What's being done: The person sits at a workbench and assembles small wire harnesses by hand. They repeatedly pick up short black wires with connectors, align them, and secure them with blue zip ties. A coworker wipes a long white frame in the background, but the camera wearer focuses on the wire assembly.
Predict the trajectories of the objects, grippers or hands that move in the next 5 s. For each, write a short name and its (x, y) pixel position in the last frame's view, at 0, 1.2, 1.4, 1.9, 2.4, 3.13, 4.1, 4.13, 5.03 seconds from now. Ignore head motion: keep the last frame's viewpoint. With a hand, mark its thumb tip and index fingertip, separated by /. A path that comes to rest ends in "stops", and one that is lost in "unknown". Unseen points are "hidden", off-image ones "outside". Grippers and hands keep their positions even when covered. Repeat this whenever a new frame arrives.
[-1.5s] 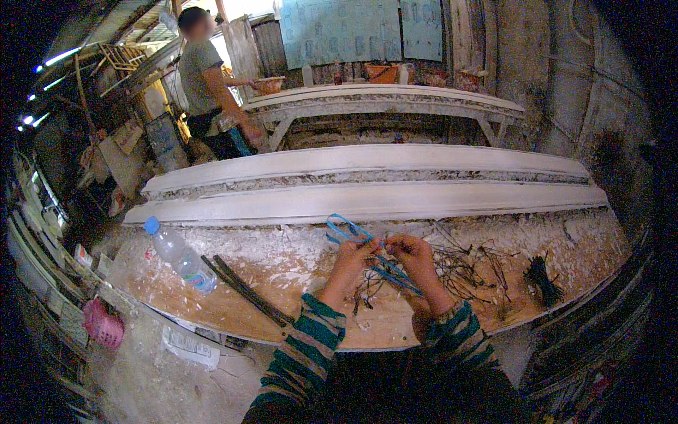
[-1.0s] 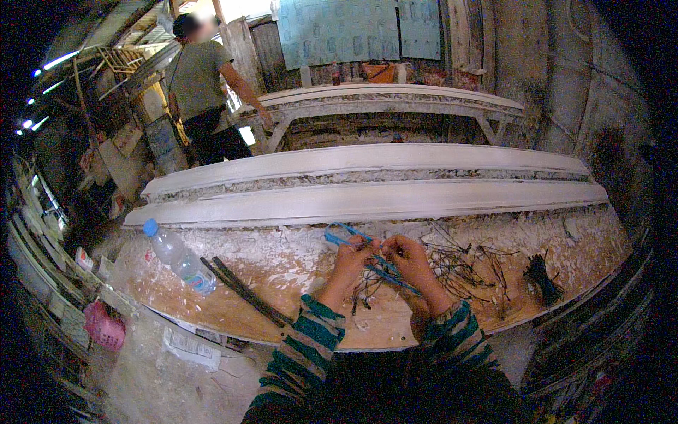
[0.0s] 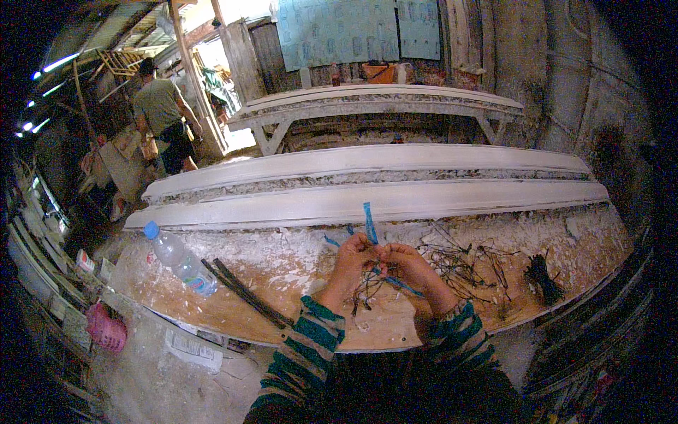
blue plastic tie strip: (371, 228) (381, 223) (386, 231) (395, 237) (384, 246) stops
left hand: (379, 246)/(372, 248) (376, 244)/(372, 240) (375, 248)/(372, 240) (375, 246)/(369, 232) (382, 247)/(369, 227) (384, 248)/(364, 224) (384, 248)/(367, 226) (384, 247)/(367, 226) (380, 246)/(380, 243)
right hand: (383, 255)/(383, 257) (383, 259)/(382, 255) (379, 264)/(376, 256) (387, 252)/(386, 247) (389, 243)/(392, 245) stops

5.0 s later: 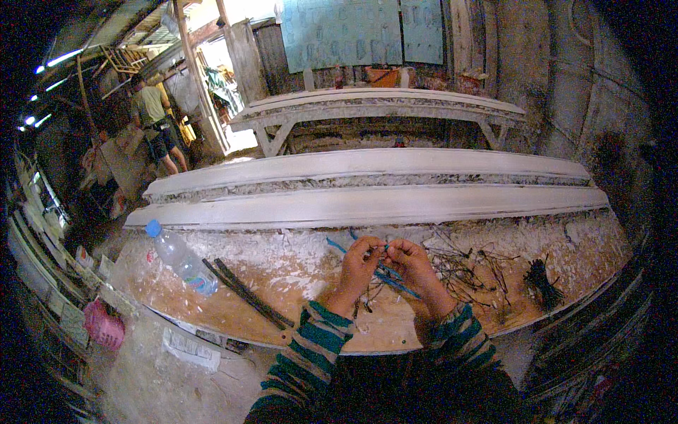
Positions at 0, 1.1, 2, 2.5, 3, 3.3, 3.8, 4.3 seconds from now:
right hand: (392, 249)/(389, 249) (390, 250)/(388, 246) (387, 250)/(385, 249) (390, 250)/(394, 244) (387, 250)/(391, 246) (387, 253)/(395, 252) (381, 259)/(382, 245) (402, 241)/(403, 240)

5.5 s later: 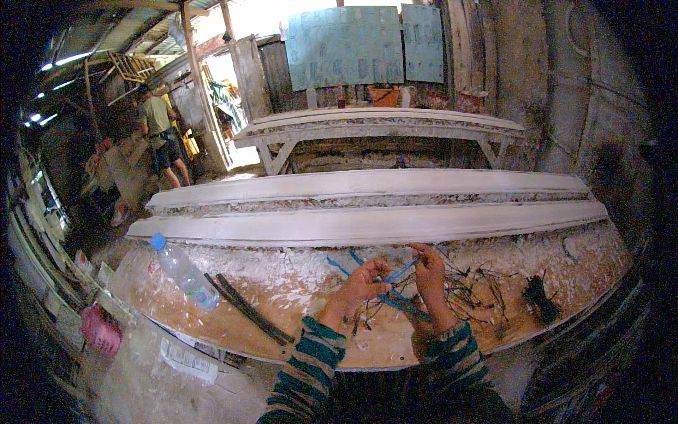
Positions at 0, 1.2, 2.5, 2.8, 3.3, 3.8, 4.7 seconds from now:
blue plastic tie strip: (403, 269) (403, 272) (384, 264) (406, 275) (370, 263) (384, 264) (368, 268)
left hand: (391, 286)/(388, 269) (394, 289)/(392, 286) (377, 272)/(372, 271) (396, 296)/(391, 297) (356, 256)/(350, 260) (376, 270)/(376, 270) (358, 258)/(352, 260)
right hand: (413, 257)/(414, 249) (408, 262)/(414, 261) (392, 275)/(397, 273) (412, 258)/(419, 257) (388, 275)/(387, 272) (390, 278)/(394, 277) (387, 280)/(385, 278)

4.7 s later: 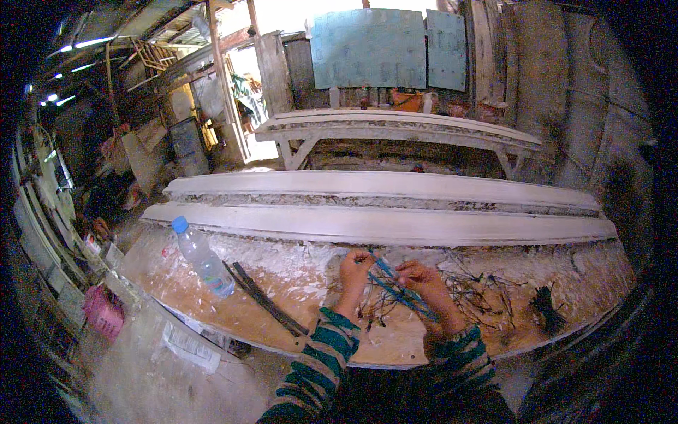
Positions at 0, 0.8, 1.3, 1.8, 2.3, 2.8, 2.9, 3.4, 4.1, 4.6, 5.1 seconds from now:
blue plastic tie strip: (385, 267) (417, 276) (404, 262) (387, 272) (420, 279) (415, 266) (409, 259) (384, 270) (408, 266) (421, 274) (389, 261)
left hand: (375, 257)/(369, 258) (411, 290)/(403, 289) (388, 263)/(381, 266) (380, 260)/(376, 260) (413, 297)/(409, 295) (404, 275)/(398, 277) (391, 263)/(387, 264) (372, 257)/(370, 257) (398, 273)/(394, 271) (415, 290)/(415, 291) (370, 252)/(368, 255)
right hand: (402, 280)/(400, 278) (424, 262)/(426, 262) (419, 261)/(419, 257) (400, 287)/(400, 285) (425, 262)/(432, 264) (429, 258)/(428, 252) (427, 259)/(426, 255) (398, 292)/(395, 287) (418, 265)/(423, 264) (429, 259)/(430, 255) (409, 271)/(412, 270)

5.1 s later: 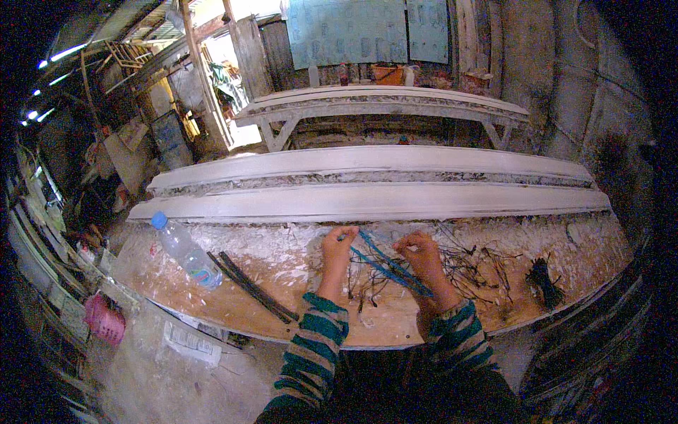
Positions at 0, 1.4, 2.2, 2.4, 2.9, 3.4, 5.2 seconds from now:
blue plastic tie strip: (377, 237) (405, 238) (405, 237) (405, 237) hidden hidden hidden
blue plastic tie strip: (378, 267) (378, 267) (386, 266) (390, 259) (379, 241) (384, 228) (386, 184)
left hand: (357, 230)/(355, 233) (358, 261)/(362, 256) (361, 259)/(363, 254) (361, 250)/(361, 246) (338, 225)/(338, 222) (333, 225)/(333, 218) (377, 240)/(379, 235)
right hand: (398, 247)/(402, 246) (413, 238)/(418, 237) (417, 247)/(413, 229) (409, 245)/(406, 228) (398, 247)/(398, 257) (412, 232)/(407, 242) (411, 234)/(408, 228)

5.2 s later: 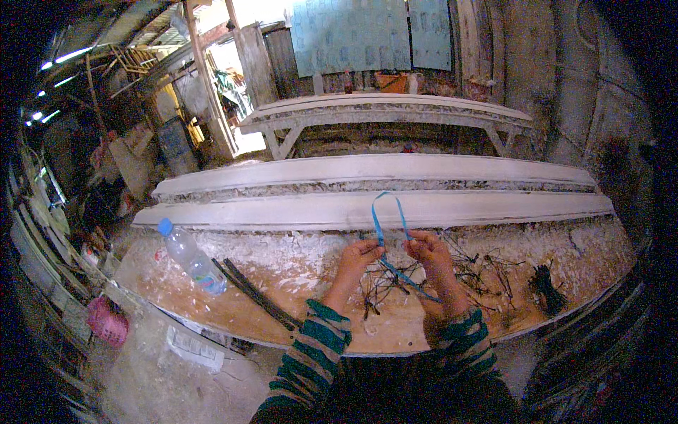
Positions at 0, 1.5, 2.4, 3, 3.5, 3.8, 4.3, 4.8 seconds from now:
blue plastic tie strip: (388, 195) (371, 228) (366, 232) (365, 230) (370, 231) (371, 233) (365, 233) (364, 231)
left hand: (380, 248)/(382, 243) (388, 251)/(391, 253) (381, 247)/(386, 248) (385, 247)/(390, 251) (392, 249)/(395, 252) (392, 251)/(393, 257) (387, 247)/(390, 250) (385, 250)/(385, 253)
right hand: (414, 243)/(411, 236) (398, 259)/(397, 254) (395, 263)/(388, 252) (395, 262)/(395, 255) (403, 253)/(402, 247) (401, 253)/(398, 248) (398, 257)/(397, 250) (391, 259)/(390, 259)

